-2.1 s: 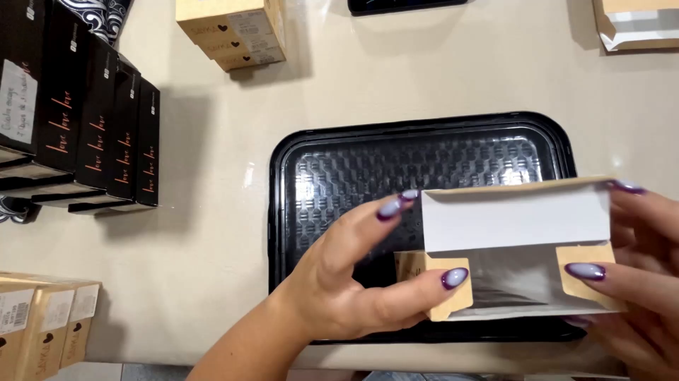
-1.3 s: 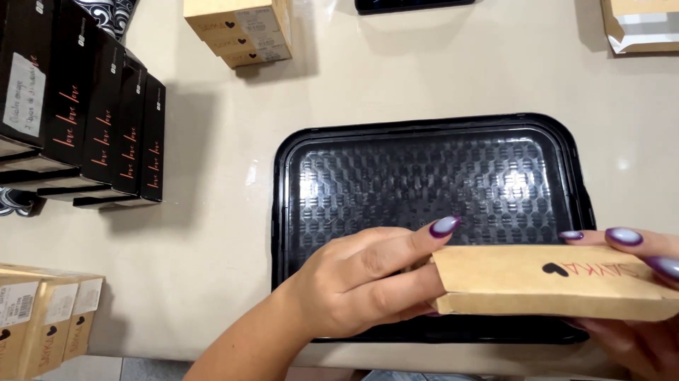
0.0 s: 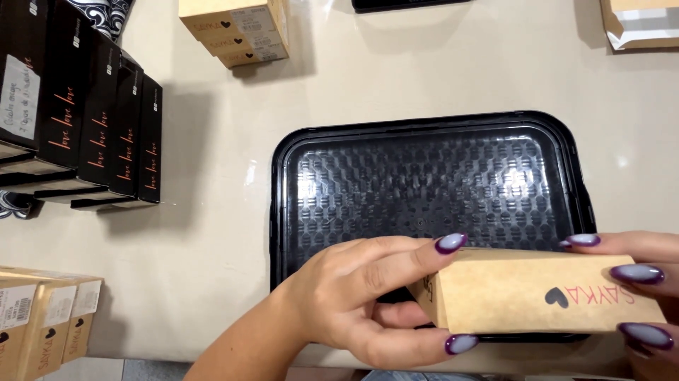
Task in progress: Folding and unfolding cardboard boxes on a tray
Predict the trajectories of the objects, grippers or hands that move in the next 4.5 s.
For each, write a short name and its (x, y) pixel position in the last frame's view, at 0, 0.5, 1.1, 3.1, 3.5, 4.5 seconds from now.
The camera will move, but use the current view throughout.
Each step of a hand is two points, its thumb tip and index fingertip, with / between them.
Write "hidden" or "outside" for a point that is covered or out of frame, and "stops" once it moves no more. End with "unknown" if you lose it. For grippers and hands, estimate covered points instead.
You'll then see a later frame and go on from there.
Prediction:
tan cardboard box with window: (541, 292) (543, 303) (549, 314) (529, 317) stops
left hand: (450, 305)/(453, 338) (449, 334)/(460, 346) (463, 358)/(452, 287) (469, 357)/(453, 303) (429, 352)/(462, 351) (440, 351)/(469, 349)
right hand: (624, 324)/(602, 267) (648, 299)/(584, 267) (641, 301)/(580, 272) unknown

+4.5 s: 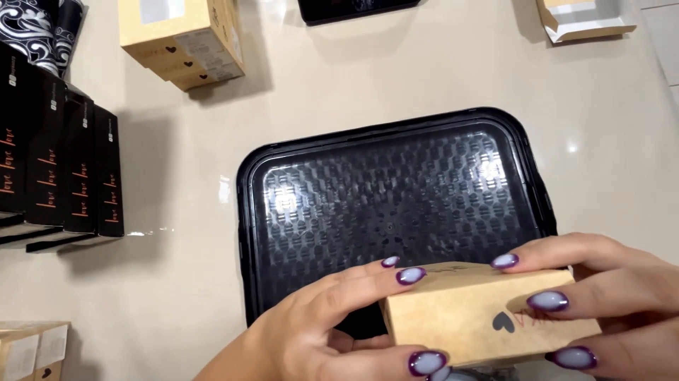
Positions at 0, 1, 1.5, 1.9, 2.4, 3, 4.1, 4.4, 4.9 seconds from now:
tan cardboard box with window: (483, 312) (475, 309) (477, 309) (459, 266) (354, 204) outside (465, 21) stops
tan cardboard box with window: (584, 16) (584, 16) (584, 16) (584, 16) (584, 16) (584, 16) outside outside outside
left hand: (403, 358)/(424, 355) (416, 357)/(435, 354) (421, 356)/(435, 354) (402, 300)/(406, 247) (347, 237)/(260, 165) (355, 223)/(341, 182) (366, 223)/(368, 205) (367, 225)/(369, 209) (361, 239)/(366, 198)
right hand: (569, 374)/(571, 360) (557, 334)/(565, 332) (551, 330)/(558, 326) (545, 310)/(571, 178) (489, 244)/(462, 205) (562, 39)/(547, 54) (547, 36)/(581, 15) outside (632, 144)/(632, 157)

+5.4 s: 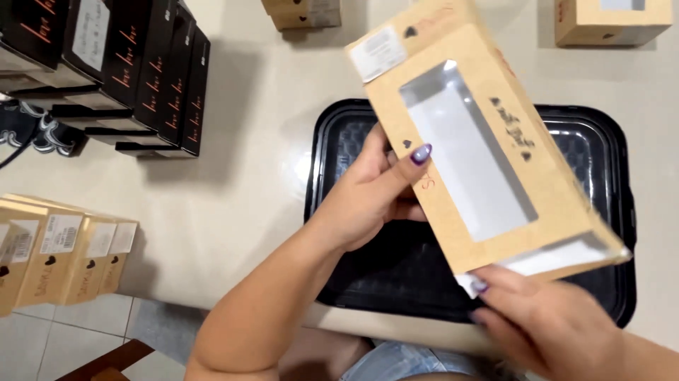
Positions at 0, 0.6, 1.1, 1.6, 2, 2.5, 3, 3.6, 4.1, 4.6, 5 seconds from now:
tan cardboard box with window: (472, 148) (574, 224) (600, 232) (598, 199) (571, 191) (555, 181) (555, 180) (557, 181) (549, 185) (547, 181) (558, 173)
left hand: (423, 154)/(416, 117) (447, 205)/(463, 160) (499, 290)/(516, 344) (489, 244)/(525, 290) (460, 215)/(495, 257) (482, 232)/(487, 250) (469, 227)/(467, 247) (499, 254)/(509, 260) (495, 258)/(516, 269) (502, 274)/(514, 270) (489, 256)/(505, 259)

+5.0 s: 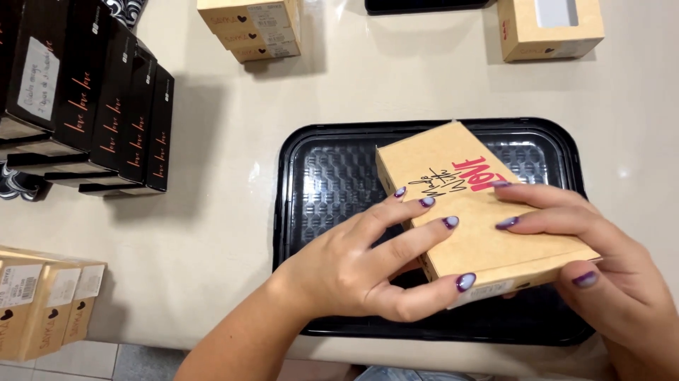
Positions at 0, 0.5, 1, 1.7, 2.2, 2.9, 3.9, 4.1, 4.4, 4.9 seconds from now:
tan cardboard box with window: (477, 208) (477, 203) (475, 199) (474, 193) (475, 166) (508, 245) (535, 242) (521, 232) (521, 252) (527, 276)
left hand: (448, 280)/(457, 286) (456, 292)/(468, 292) (451, 290)/(463, 291) (465, 297)/(474, 298) (409, 224)/(366, 135) (446, 280)/(447, 217) (425, 264)/(425, 225) (424, 259)/(443, 230) (421, 282)/(451, 288) (424, 280)/(449, 274)
right hand: (574, 259)/(511, 227) (558, 263)/(524, 241) (550, 261)/(525, 240) (540, 221)/(521, 161) (497, 247)/(501, 175) (479, 265)/(497, 198) (595, 301)/(638, 235) unknown

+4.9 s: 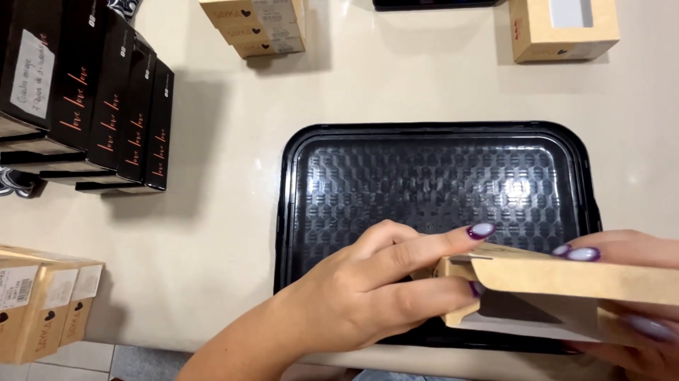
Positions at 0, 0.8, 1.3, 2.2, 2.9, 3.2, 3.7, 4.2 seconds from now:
tan cardboard box with window: (546, 288) (551, 286) (551, 299) (545, 286) (539, 275) (537, 274) (536, 280) (535, 282)
left hand: (442, 292)/(470, 288) (442, 275)/(467, 277) (443, 291)/(452, 286) (447, 278)/(466, 323) (459, 311)/(477, 304) (452, 310)/(471, 306) (457, 315)/(470, 317) (456, 310)/(477, 304)
right hand: (576, 326)/(574, 255) (653, 294)/(619, 265) (637, 305)/(608, 263) (631, 292)/(610, 244) (625, 283)/(618, 232) (623, 270)/(614, 225) (628, 271)/(589, 231) (622, 308)/(619, 308)

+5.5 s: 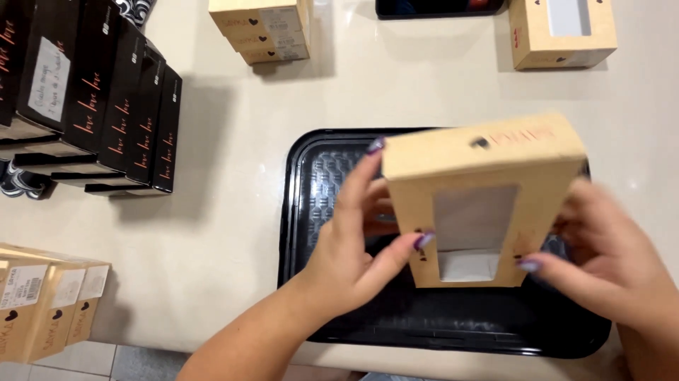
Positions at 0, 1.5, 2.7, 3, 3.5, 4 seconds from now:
tan cardboard box with window: (477, 206) outside (465, 16) stops
tan cardboard box with window: (256, 13) (256, 13) (256, 13) (208, 17) (417, 134) (478, 181)
left hand: (418, 242)/(372, 153) (418, 228)/(403, 174) (405, 223)/(392, 237) (387, 228)/(387, 234) (346, 183)/(288, 104) (421, 234)/(406, 150)
right hand: (531, 262)/(531, 188) (676, 23)/(659, 36) (272, 33)/outside (273, 30)/(288, 1) (471, 226)/(478, 199) (514, 280)/(564, 192)

